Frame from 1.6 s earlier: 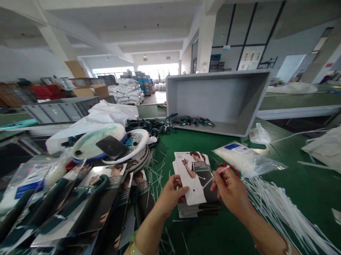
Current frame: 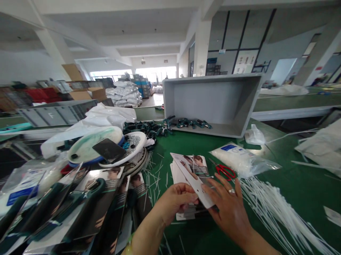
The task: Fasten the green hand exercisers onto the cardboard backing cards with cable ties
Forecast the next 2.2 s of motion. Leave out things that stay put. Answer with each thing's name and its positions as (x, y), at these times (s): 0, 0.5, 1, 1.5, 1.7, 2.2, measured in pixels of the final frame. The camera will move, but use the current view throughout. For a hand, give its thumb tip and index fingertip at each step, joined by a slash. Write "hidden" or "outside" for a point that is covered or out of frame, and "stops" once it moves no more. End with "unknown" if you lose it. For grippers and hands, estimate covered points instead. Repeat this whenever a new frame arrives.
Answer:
printed cardboard backing card: (192, 180) (203, 167) (200, 168) (185, 174) (190, 173) (200, 176)
white cable tie: (196, 196) (205, 179) (207, 181) (190, 176) (185, 180) (186, 181)
left hand: (197, 195)/(193, 196) (206, 175)/(206, 180) (209, 180)/(205, 185) (198, 184)/(189, 174) (183, 177)/(180, 178) (183, 182)/(179, 168)
right hand: (209, 201)/(202, 187) (215, 182)/(208, 177) (212, 182)/(206, 180) (203, 196)/(194, 185) (198, 192)/(196, 178) (197, 149)/(197, 149)

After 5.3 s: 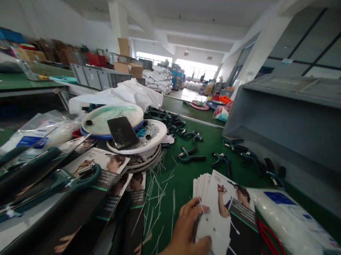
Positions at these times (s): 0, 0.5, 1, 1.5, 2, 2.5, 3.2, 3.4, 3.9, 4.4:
printed cardboard backing card: (230, 216) (231, 218) (225, 210) (225, 221) (215, 214) (232, 229) outside outside outside outside
white cable tie: (214, 228) (214, 225) (208, 218) (210, 224) (205, 216) (212, 227) outside outside (213, 254) hidden
green hand exerciser: hidden hidden hidden hidden (190, 144) (271, 156) (289, 231) (270, 249) outside outside
left hand: (202, 243)/(208, 211) (207, 240)/(210, 211) (209, 243)/(208, 212) (207, 248)/(211, 217) (211, 247)/(210, 214) (208, 246)/(210, 217) outside outside outside/(209, 234) (239, 232)/(232, 216)

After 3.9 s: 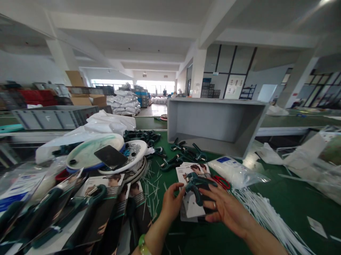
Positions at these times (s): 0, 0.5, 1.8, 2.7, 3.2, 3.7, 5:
white cable tie: (184, 188) hidden (196, 177) (197, 181) (197, 181) (198, 172) (189, 175)
left hand: (183, 188)/(182, 183) (194, 176)/(192, 172) (195, 173)/(194, 173) (196, 180)/(201, 180) (197, 182)/(200, 179) (197, 175)/(199, 176) (187, 179)/(182, 174)
right hand: (209, 184)/(203, 179) (210, 197)/(205, 187) (203, 194)/(202, 198) (199, 182)/(198, 187) (198, 183)/(199, 187) (198, 180)/(195, 180) (208, 207)/(203, 203)

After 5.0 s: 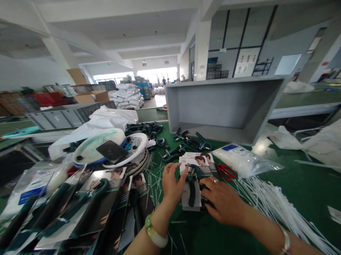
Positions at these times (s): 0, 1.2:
white cable tie: (188, 167) (187, 184)
left hand: (185, 172)/(180, 166) (183, 191)/(189, 186)
right hand: (207, 201)/(203, 196) (197, 187)/(192, 178)

